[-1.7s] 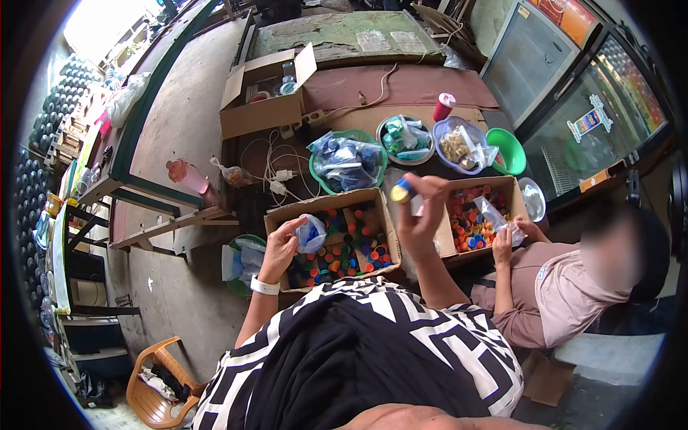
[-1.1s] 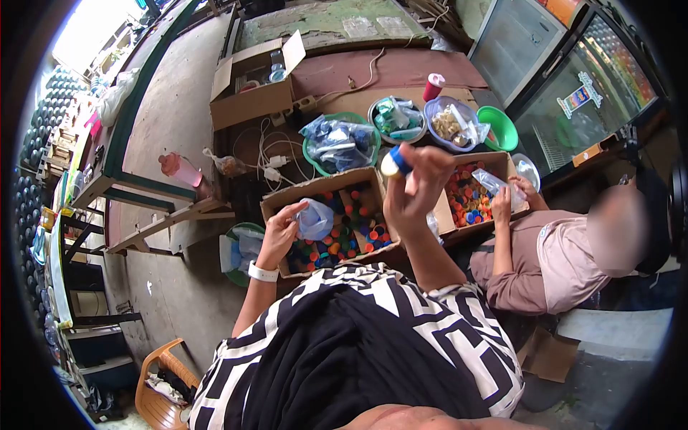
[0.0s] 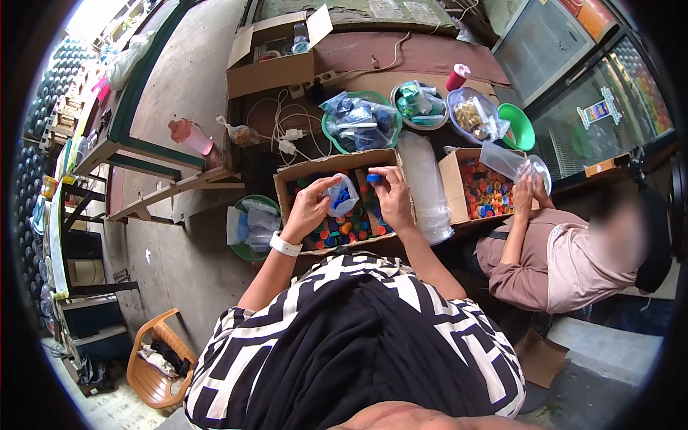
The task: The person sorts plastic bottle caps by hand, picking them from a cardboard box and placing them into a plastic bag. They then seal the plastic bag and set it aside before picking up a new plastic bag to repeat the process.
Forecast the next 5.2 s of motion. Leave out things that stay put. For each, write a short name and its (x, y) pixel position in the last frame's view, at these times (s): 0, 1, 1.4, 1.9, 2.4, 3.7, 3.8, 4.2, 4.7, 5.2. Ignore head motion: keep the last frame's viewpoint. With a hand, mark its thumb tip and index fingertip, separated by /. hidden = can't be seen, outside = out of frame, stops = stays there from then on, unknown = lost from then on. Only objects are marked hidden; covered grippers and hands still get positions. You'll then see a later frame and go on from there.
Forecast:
clear plastic bag of blue caps: (340, 196) (338, 190) (342, 188) (342, 180) (316, 159) (336, 174) (335, 174) (341, 169) (343, 158) (341, 155)
blue bottle cap: hidden (378, 210) (380, 175) hidden hidden hidden hidden hidden hidden hidden
left hand: (328, 195)/(341, 175) (324, 189)/(335, 170) (330, 186)/(340, 167) (330, 174)/(343, 159) (251, 154)/(271, 118) (354, 204)/(357, 190) (356, 206)/(359, 190) (354, 202)/(356, 172) (357, 204)/(355, 159) (344, 188)/(351, 158)
right hand: (373, 182)/(371, 170) (377, 212)/(379, 204) (379, 176)/(375, 171) (369, 191)/(371, 169) (350, 190)/(341, 175) (374, 205)/(368, 193) (373, 205)/(367, 193) (376, 200)/(368, 190) (375, 189)/(367, 182) (370, 183)/(364, 178)

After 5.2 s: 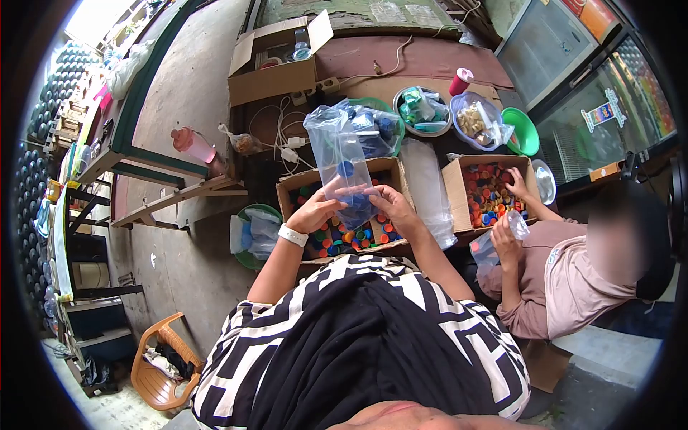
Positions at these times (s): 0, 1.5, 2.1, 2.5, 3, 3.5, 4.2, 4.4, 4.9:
clear plastic bag of blue caps: (342, 167) (352, 167) (361, 182) (383, 194) (372, 179) (350, 182) (359, 194) stops
left hand: (344, 201)/(351, 170) (348, 208)/(368, 178) (359, 187)/(370, 184) (381, 209)/(385, 206) (379, 178)/(386, 177) (336, 176)/(348, 165) (353, 191)/(362, 177) (361, 195)/(371, 183) (357, 185)/(372, 182)
right hand: (371, 195)/(365, 190) (369, 217)/(371, 195) (412, 190)/(416, 178) (403, 195)/(397, 189) (401, 196)/(407, 185) (381, 204)/(379, 189) (394, 211)/(390, 201) (393, 219)/(396, 199) (395, 216)/(400, 201)

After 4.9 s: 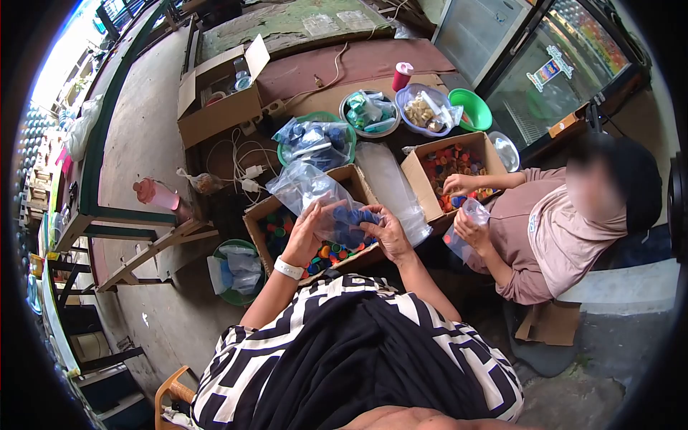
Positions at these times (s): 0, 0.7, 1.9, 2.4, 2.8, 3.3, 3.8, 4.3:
clear plastic bag of blue caps: (325, 204) (325, 208) (320, 198) (314, 203) stops
left hand: (317, 200)/(332, 193) (334, 217)/(331, 194) (333, 211)/(327, 187) (325, 210)/(320, 189) (319, 211)/(316, 190) (320, 215)/(319, 196) (317, 209)/(319, 194) (298, 198)/(311, 189)
right hand: (362, 221)/(364, 206) (360, 224)/(364, 201) (356, 211)/(353, 194) (356, 207)/(346, 199) (355, 210)/(344, 202) (347, 213)/(341, 208) (340, 216)/(340, 205) (346, 201)/(342, 194)

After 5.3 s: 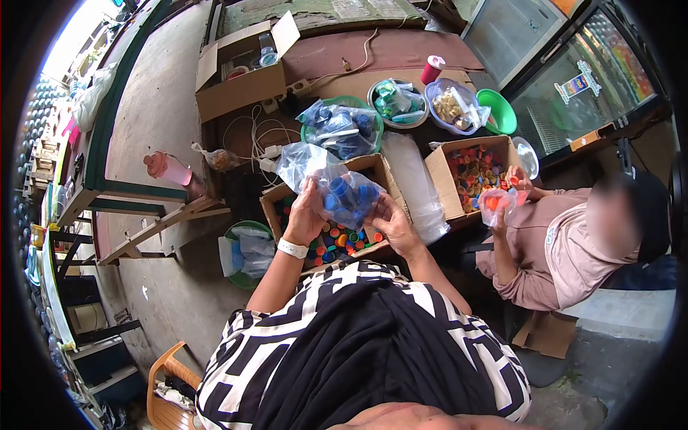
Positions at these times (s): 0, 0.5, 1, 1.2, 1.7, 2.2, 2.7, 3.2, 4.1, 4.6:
clear plastic bag of blue caps: (331, 185) (325, 184) (291, 191) (285, 197) (286, 193) (288, 198) (297, 197) (306, 195) (298, 214) (317, 212)
left hand: (310, 176)/(326, 164) (319, 189)/(325, 163) (289, 200)/(287, 187) (286, 203)/(273, 182) (281, 210)/(284, 188) (283, 197)/(279, 189) (285, 203)/(290, 187) (293, 197)/(301, 183) (288, 225)/(290, 202) (304, 223)/(308, 197)
right hand: (368, 216)/(367, 191) (368, 212)/(369, 194) (376, 213)/(371, 206) (378, 222)/(373, 217) (356, 221)/(354, 218) (351, 223)/(349, 220) (325, 218)/(314, 208) (328, 200)/(330, 190) (332, 239)/(326, 234) (340, 205)/(342, 195)

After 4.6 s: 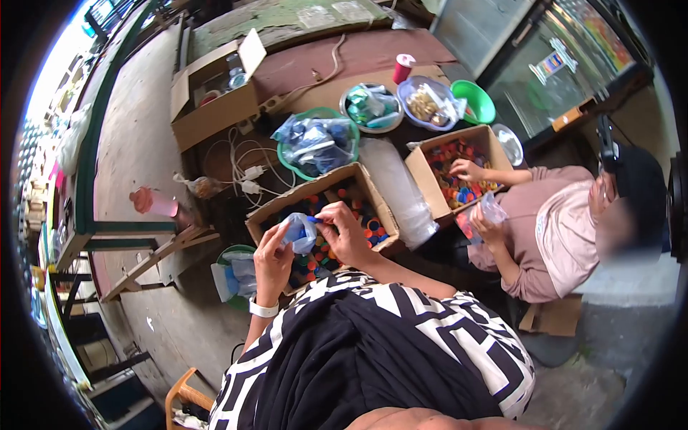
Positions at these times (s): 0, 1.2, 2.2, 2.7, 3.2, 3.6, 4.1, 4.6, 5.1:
clear plastic bag of blue caps: (299, 232) (299, 228) (304, 240) (306, 234) (308, 240) (312, 235) (320, 246) (325, 250) (328, 248)
left hand: (288, 244)/(288, 219) (286, 239)/(291, 218) (321, 259)/(290, 204) (303, 246)/(299, 241) (291, 240)/(296, 231) (295, 238)/(307, 243) (317, 256)/(305, 234) (316, 255)/(310, 250) (317, 250)/(309, 246)
right hand: (320, 224)/(320, 214) (366, 234)/(367, 224) (313, 248)/(318, 238) (346, 210)/(354, 189) (333, 224)/(330, 222) (321, 232)/(322, 234) (333, 260)/(325, 241) (337, 243)/(335, 247) (340, 237)/(341, 239)

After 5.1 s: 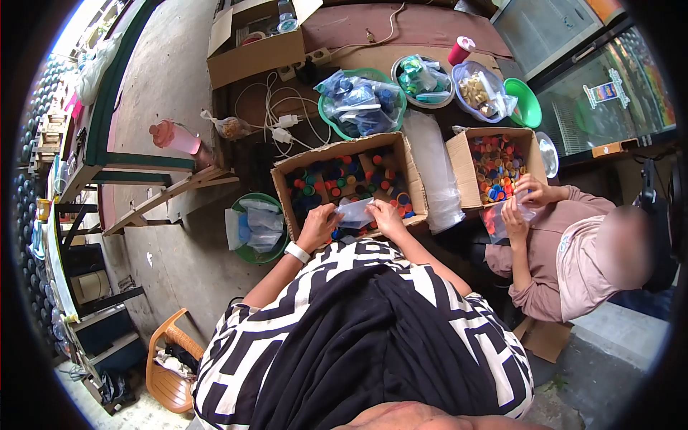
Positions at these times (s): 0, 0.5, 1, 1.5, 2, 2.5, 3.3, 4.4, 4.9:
clear plastic bag of blue caps: (354, 214) (344, 219) (345, 228) (351, 186) (358, 105) (351, 117) stops
white wristwatch: (297, 253) (297, 253) (297, 253) (297, 253) (297, 253) (297, 253) (308, 258) (324, 263) (221, 226)
left hand: (342, 213)/(335, 208) (338, 212)/(331, 200) (344, 223)/(337, 218) (303, 192)/(310, 188) (250, 213)/(255, 205) (269, 183)/(274, 176) (302, 166)/(310, 160) (351, 249)/(355, 246) (221, 211)/(227, 215)
right hand: (368, 204)/(368, 206) (352, 224)/(350, 209) (348, 219)/(349, 212) (360, 170)/(361, 176) (357, 109)/(366, 106) (301, 241)/(302, 227) (319, 242)/(325, 233) (340, 231)/(340, 237) (331, 229)/(326, 224)

